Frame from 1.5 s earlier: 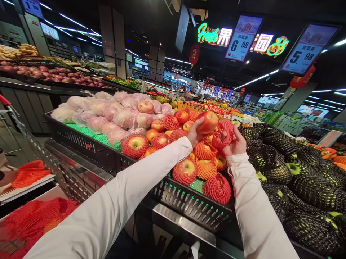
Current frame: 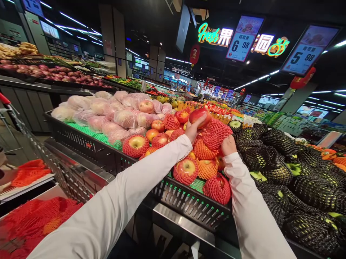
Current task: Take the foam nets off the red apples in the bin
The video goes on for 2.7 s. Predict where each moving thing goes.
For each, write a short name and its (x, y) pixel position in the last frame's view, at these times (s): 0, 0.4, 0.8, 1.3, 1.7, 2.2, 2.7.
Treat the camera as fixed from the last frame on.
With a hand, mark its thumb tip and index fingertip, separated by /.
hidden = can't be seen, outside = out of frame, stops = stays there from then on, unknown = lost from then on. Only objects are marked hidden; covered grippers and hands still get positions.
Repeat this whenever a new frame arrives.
red apple: (200, 118) (208, 124) (213, 131) (216, 132) (219, 130) stops
red foam net: (217, 134) (218, 131) (216, 132) (219, 132) (222, 130) (226, 130) (223, 131)
left hand: (205, 115)/(202, 115) (206, 117)/(203, 116) (210, 118)/(211, 124) (210, 119)/(209, 121) (216, 125)/(211, 126) (217, 137)/(213, 131) (213, 129)/(209, 128)
right hand: (222, 133)/(219, 137) (213, 139)/(214, 136) (212, 140)/(212, 136) (209, 139)/(216, 135) (218, 137)/(221, 135) (219, 135)/(223, 133) (219, 135)/(222, 130)

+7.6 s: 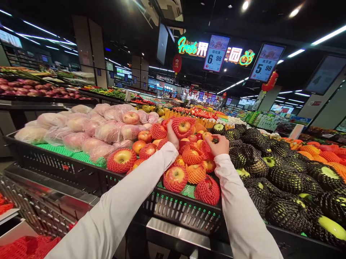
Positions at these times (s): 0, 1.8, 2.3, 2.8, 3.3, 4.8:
yellow-red apple: hidden hidden (176, 131) (190, 131) hidden hidden
red foam net: hidden (230, 134) (212, 139) (205, 137) (200, 132) (196, 147)
left hand: (170, 121)/(178, 121) (150, 91)/(157, 90) (183, 139)/(175, 126) (189, 124)/(190, 126) unknown
right hand: (205, 140)/(210, 139) (237, 137)/(239, 137) (216, 135)/(218, 142) (213, 134)/(210, 140) (212, 138)/(209, 137) (203, 140)/(206, 138)

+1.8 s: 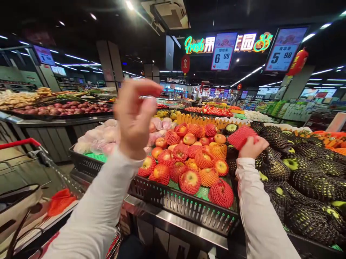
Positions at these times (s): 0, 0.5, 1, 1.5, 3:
yellow-red apple: hidden (188, 136) (201, 135) hidden hidden
red foam net: (242, 137) (224, 142) (216, 141) (210, 137) (207, 152)
left hand: (162, 110)/(168, 107) (195, 142)/(186, 131) (200, 129)/(201, 131) unknown
right hand: (250, 140)/(252, 140) (227, 138)/(230, 145) (223, 138)/(221, 143) (222, 144)/(219, 141) (213, 146)/(217, 143)

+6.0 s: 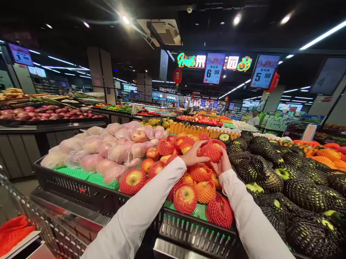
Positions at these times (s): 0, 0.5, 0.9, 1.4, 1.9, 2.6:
yellow-red apple: (211, 151) (165, 123) (174, 131) hidden hidden hidden
red foam net: (210, 151) (165, 120) (175, 131) hidden hidden hidden
apple in red foam net: hidden hidden hidden (191, 142) (196, 145) (197, 147)
left hand: (209, 159)/(207, 143) (171, 122)/(159, 122) (178, 131)/(172, 128) (191, 146)/(186, 140) (199, 149)/(193, 141) (202, 155)/(196, 140)
right hand: (218, 148)/(212, 148) (211, 149)/(215, 151) (210, 148)/(212, 147) (209, 150)/(210, 150) (213, 150)/(210, 149) (210, 154)/(209, 153)

